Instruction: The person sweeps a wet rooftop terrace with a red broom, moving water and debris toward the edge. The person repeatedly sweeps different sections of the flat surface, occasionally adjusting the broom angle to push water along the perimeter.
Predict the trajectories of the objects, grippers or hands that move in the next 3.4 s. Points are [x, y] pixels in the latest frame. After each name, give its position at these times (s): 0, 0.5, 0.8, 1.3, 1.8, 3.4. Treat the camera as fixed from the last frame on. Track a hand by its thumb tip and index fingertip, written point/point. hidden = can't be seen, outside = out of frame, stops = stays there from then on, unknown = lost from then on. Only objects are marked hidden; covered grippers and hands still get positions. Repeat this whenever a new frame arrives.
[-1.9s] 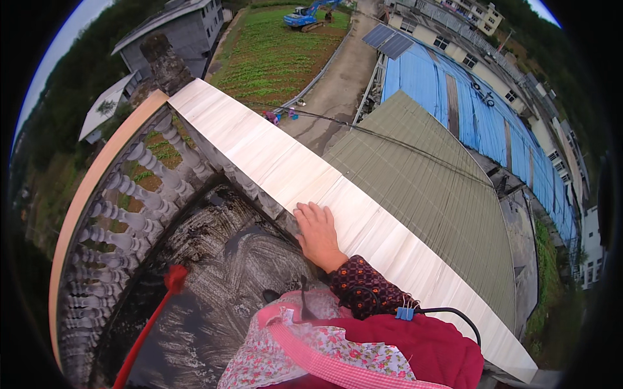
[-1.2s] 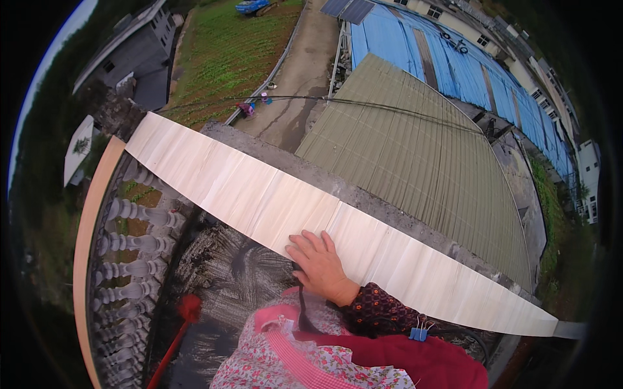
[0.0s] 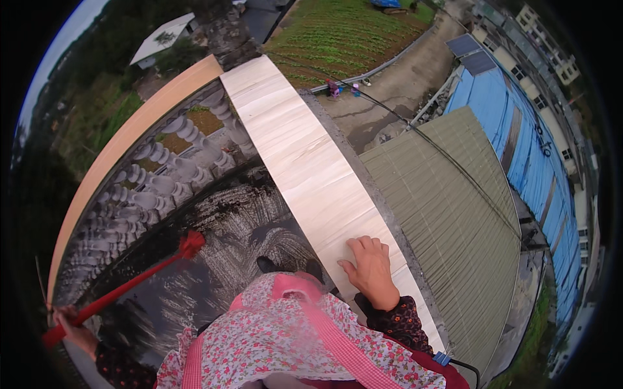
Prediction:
red long-handled broom: [131, 285] [118, 281] [122, 288] [79, 250] [88, 222] [90, 281]
left hand: [60, 304]/[65, 310] [72, 307]/[76, 311] [82, 315]/[85, 315] [41, 278]/[56, 285] [101, 208]/[100, 211] [53, 289]/[59, 283]
right hand: [342, 264]/[347, 245] [218, 224]/[212, 203] [209, 218]/[206, 203] [158, 232]/[143, 220] [62, 209]/[45, 208] [126, 259]/[123, 257]

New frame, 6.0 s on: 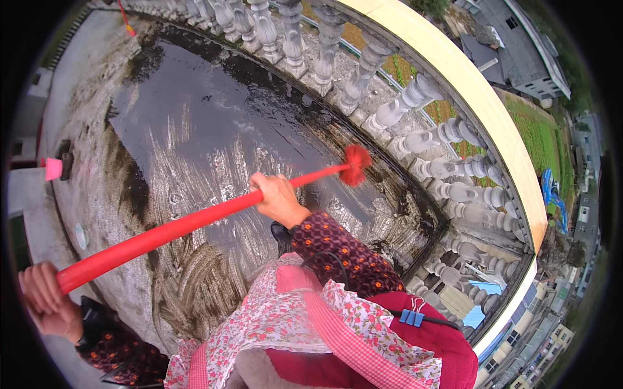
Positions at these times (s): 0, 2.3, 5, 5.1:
red long-handled broom: [234, 206] [322, 291] [271, 277] [254, 261]
right hand: [255, 191]/[255, 187] [323, 320]/[317, 319] [283, 303]/[281, 298] [253, 247]/[253, 242]

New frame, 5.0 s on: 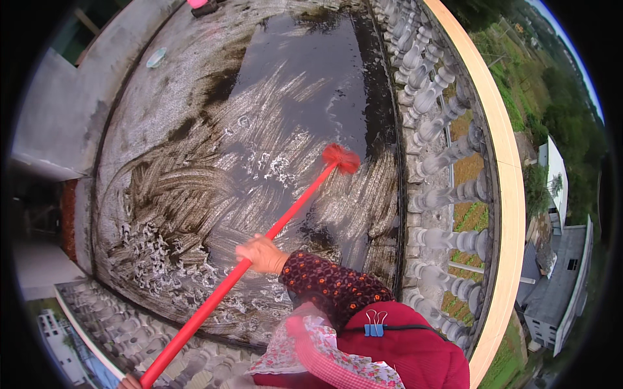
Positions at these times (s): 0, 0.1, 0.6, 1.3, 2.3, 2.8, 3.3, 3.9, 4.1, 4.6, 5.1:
red long-handled broom: [265, 241] [270, 217] [269, 274] [279, 254] [282, 235] [315, 217] [305, 281] [225, 283] [214, 293] [197, 313] [223, 253]
left hand: outside [141, 349]/[159, 360] unknown
right hand: [242, 268]/[245, 263] [269, 211]/[273, 208] [234, 300]/[244, 293] [242, 272]/[251, 266] [242, 255]/[249, 249] [280, 217]/[288, 211] [272, 294]/[271, 282] [183, 322]/[181, 314] [191, 321]/[188, 315] [166, 340]/[161, 333] [236, 248]/[237, 241]

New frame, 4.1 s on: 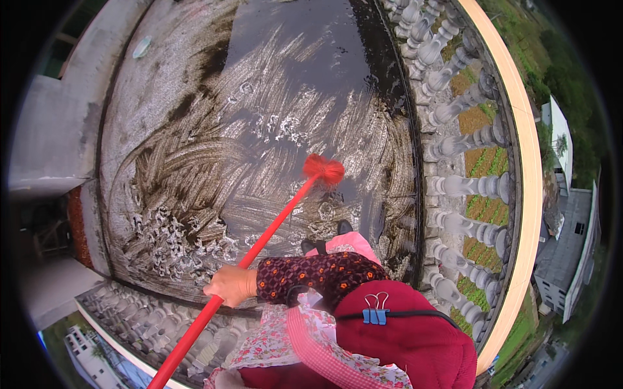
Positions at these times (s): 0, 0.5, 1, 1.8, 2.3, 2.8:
red long-handled broom: [247, 260] [229, 286] [254, 212] [244, 255] [244, 254] [257, 252]
left hand: outside outside [116, 356]/[134, 368] [82, 371]/[100, 379] [102, 366]/[116, 374] [111, 353]/[124, 364]
right hand: [224, 296]/[220, 290] [200, 323]/[193, 316] [263, 208]/[263, 201] [227, 273]/[227, 266] [245, 254]/[245, 247] [261, 247]/[261, 240]

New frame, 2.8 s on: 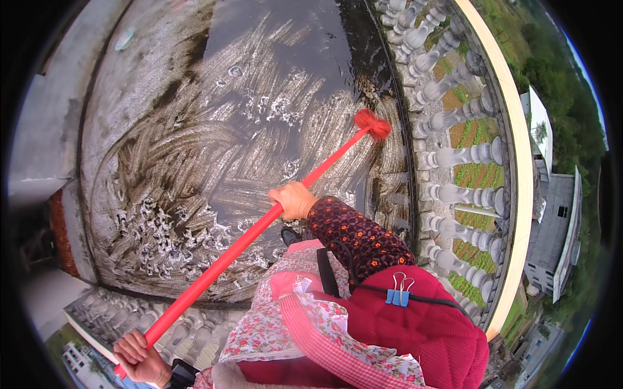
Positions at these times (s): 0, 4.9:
red long-handled broom: [273, 214] [323, 14]
right hand: [270, 216]/[269, 208] [291, 50]/[291, 44]

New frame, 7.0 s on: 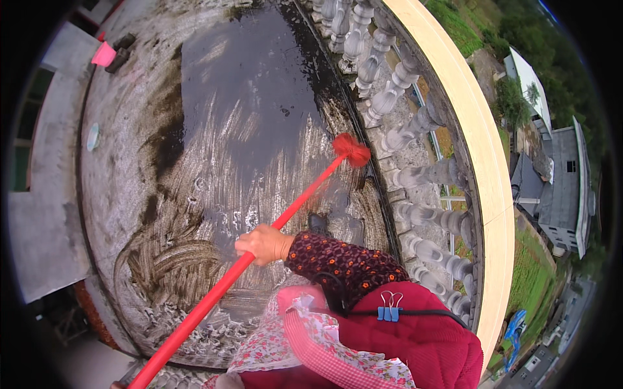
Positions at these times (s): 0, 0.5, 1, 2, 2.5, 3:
red long-handled broom: [263, 241] [274, 302] [278, 236] [274, 299] [231, 368] [191, 365]
right hand: [252, 257]/[248, 250] [253, 307]/[255, 303] [262, 204]/[266, 201] [272, 294]/[261, 293] [242, 305]/[224, 305] [197, 341]/[189, 342]

